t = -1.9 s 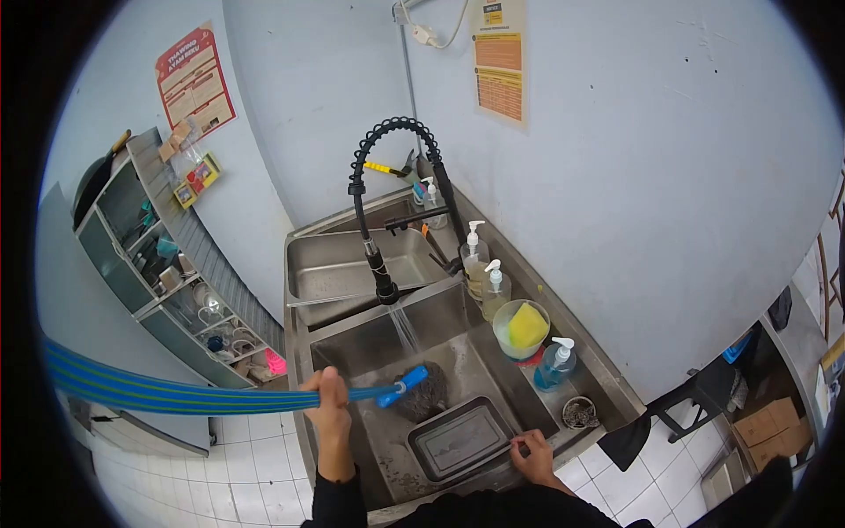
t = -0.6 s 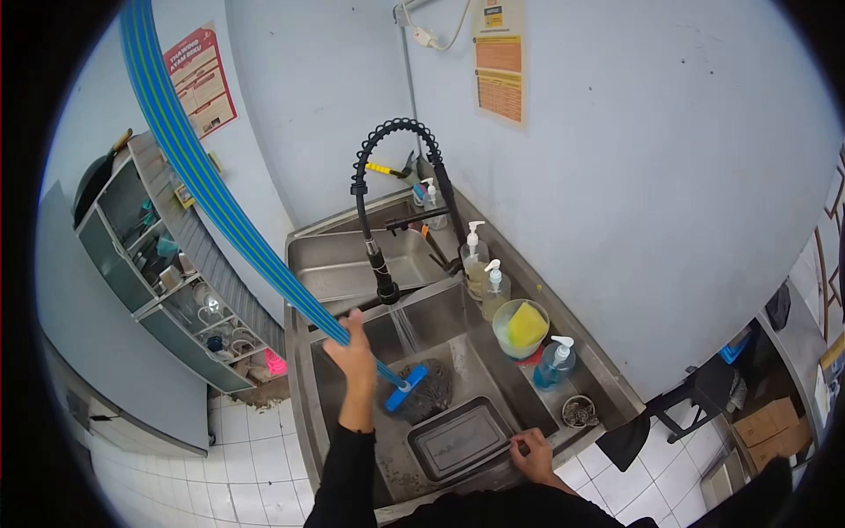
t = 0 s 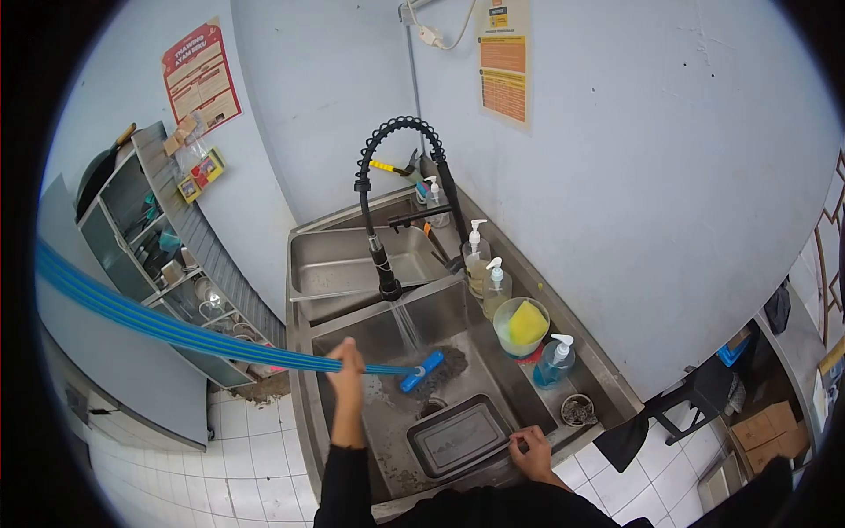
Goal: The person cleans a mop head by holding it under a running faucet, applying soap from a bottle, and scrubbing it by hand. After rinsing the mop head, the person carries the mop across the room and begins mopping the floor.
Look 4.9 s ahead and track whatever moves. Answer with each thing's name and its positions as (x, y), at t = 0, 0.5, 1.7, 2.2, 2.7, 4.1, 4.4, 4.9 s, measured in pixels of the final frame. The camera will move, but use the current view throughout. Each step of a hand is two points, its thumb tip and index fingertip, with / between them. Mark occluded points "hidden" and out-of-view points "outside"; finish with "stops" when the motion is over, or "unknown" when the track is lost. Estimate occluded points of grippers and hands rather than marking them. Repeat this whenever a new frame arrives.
blue-handled string mop: (284, 359) (298, 363) (209, 374) (206, 399) (205, 419) (268, 368) (277, 369) (278, 391)
left hand: (347, 339)/(354, 362) (365, 355)/(365, 376) (133, 352)/(165, 390) (122, 412)/(161, 440) (127, 464)/(169, 476) (333, 332)/(343, 352) (345, 339)/(353, 358) (337, 348)/(347, 367)
right hand: (514, 441)/(516, 438) (512, 443)/(513, 440) (356, 387)/(358, 376) (364, 381)/(364, 371) (363, 388)/(366, 366) (434, 270)/(432, 269) (426, 254)/(429, 252) (429, 250)/(431, 250)

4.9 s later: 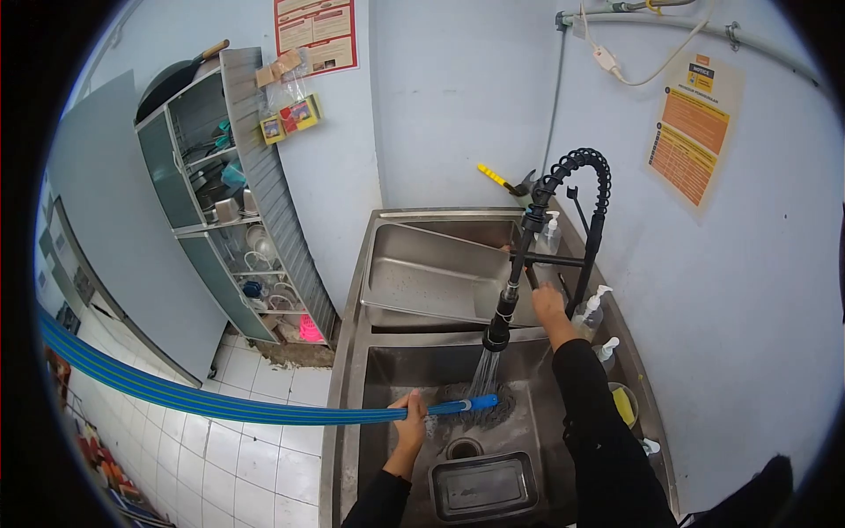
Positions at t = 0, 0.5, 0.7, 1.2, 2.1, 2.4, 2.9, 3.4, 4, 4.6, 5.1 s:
blue-handled string mop: (323, 417) (320, 405) (328, 398) (328, 365) (402, 336) (383, 356) (437, 312) (396, 351) (390, 344) (389, 354) (371, 372)
left hand: (414, 391)/(418, 413) (407, 388)/(413, 410) (419, 389)/(423, 411) (418, 366)/(422, 398) (472, 369)/(468, 398) (467, 360)/(467, 387) (506, 326)/(497, 366) (473, 351)/(464, 382) (470, 368)/(466, 394) (473, 371)/(474, 394) (461, 369)/(463, 394)
right hand: (537, 297)/(538, 297) (546, 316)/(545, 316) (546, 323)/(545, 325) (525, 463)/(536, 442) outside/(574, 517) outside/(573, 524) outside/(572, 526) outside/(573, 526) outside/(573, 526) (569, 525)/(574, 519) (541, 334)/(544, 324)

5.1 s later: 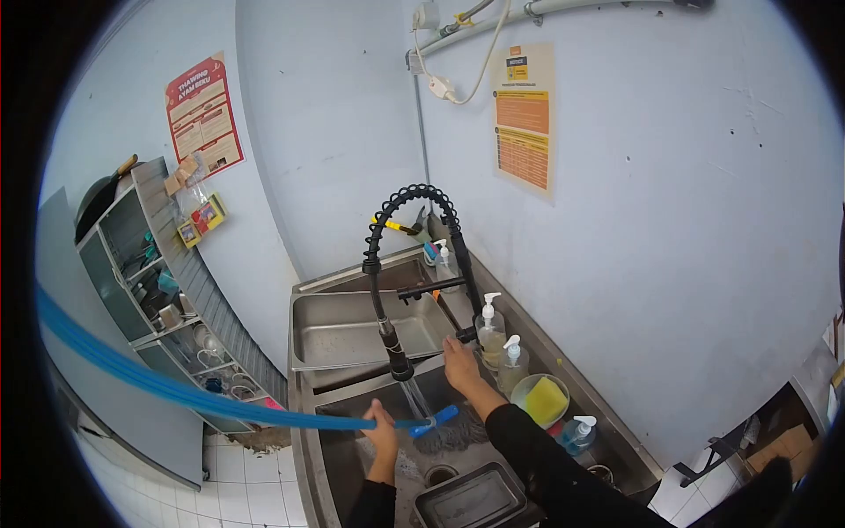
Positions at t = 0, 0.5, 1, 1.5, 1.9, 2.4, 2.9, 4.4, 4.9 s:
blue-handled string mop: (301, 420) (304, 397) (289, 406) (282, 426) (278, 434) (255, 404) (236, 435) (284, 415) (270, 421)
left hand: (373, 401)/(383, 422) (372, 389)/(382, 411) (329, 379)/(346, 411) (349, 413)/(361, 432) (344, 415)/(357, 434) (303, 392)/(321, 419) (246, 407)/(278, 438) (203, 426)/(247, 445) (180, 443)/(227, 457)
right hand: (445, 353)/(446, 343) (452, 364)/(455, 347) (544, 507)/(540, 499) (430, 389)/(424, 386) (423, 399)/(419, 396) (446, 423)/(443, 421) (413, 421)/(420, 408) (413, 409)/(415, 404) (414, 417)/(417, 411)

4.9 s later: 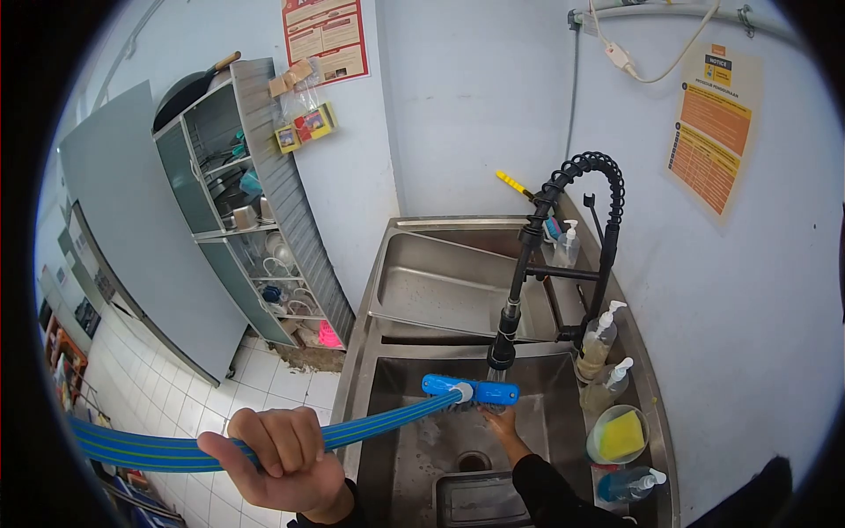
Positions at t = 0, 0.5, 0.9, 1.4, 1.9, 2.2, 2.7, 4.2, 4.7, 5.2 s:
blue-handled string mop: (346, 432) (350, 448) (425, 446) (501, 451) (494, 435) (501, 438) (492, 440) (424, 430) (420, 418) (419, 413)
left hand: (194, 439)/(265, 469) (193, 475)/(269, 501) outside outside (502, 420)/(490, 378) (522, 403)/(513, 379) (507, 388)/(507, 381) (474, 415)/(466, 403) (461, 405)/(451, 388) (471, 404)/(460, 387)
right hand: (482, 403)/(487, 397) (486, 399)/(496, 392) (488, 417)/(516, 391) (500, 405)/(509, 393) (509, 397)/(507, 388) (517, 395)/(523, 378) (487, 406)/(497, 392) (466, 432)/(481, 395) (451, 419)/(453, 398) (480, 409)/(459, 408)

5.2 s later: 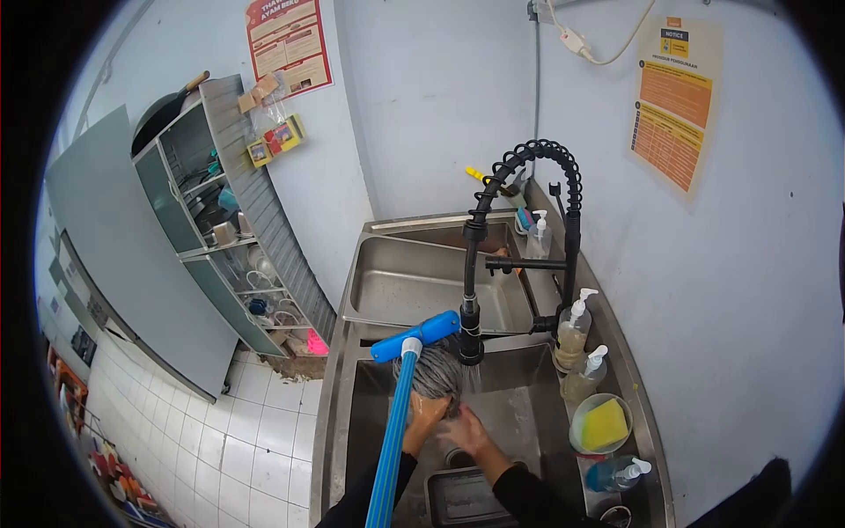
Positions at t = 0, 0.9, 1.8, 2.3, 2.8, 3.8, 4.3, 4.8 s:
blue-handled string mop: (397, 412) (404, 443) (479, 432) (462, 436) (444, 431) (435, 434) (422, 439) (407, 433)
left hand: (448, 400)/(436, 384) (436, 435)/(425, 417) (495, 397)/(487, 374) (478, 390)/(466, 378) (451, 404)/(451, 398) (457, 400)/(452, 388) (438, 414)/(434, 401) (452, 423)/(442, 402)
right hand: (457, 405)/(437, 405) (453, 411)/(447, 411) (501, 398)/(508, 383) (455, 403)/(472, 378) (448, 409)/(451, 387) (440, 408)/(453, 383) (430, 417)/(431, 394) (411, 405)/(432, 383)

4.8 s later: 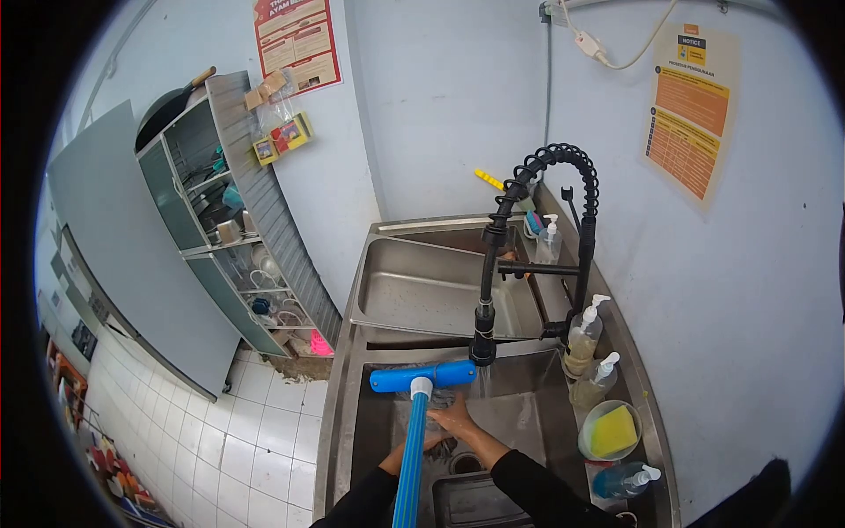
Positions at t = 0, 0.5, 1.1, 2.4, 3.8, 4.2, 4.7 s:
blue-handled string mop: (415, 440) (380, 441) (395, 434) (397, 453) (496, 438) (475, 438) (448, 439)
left hand: (461, 430)/(451, 408) (436, 413)/(427, 393) (447, 410)/(438, 390) (458, 432)/(447, 418) (512, 401)/(505, 379) (489, 404)/(479, 393) (464, 403)/(465, 403)
right hand: (420, 411)/(441, 389) (418, 429)/(446, 385) (421, 424)/(426, 420) (452, 394)/(441, 392) (504, 410)/(512, 396) (466, 421)/(477, 403) (456, 425)/(455, 407)

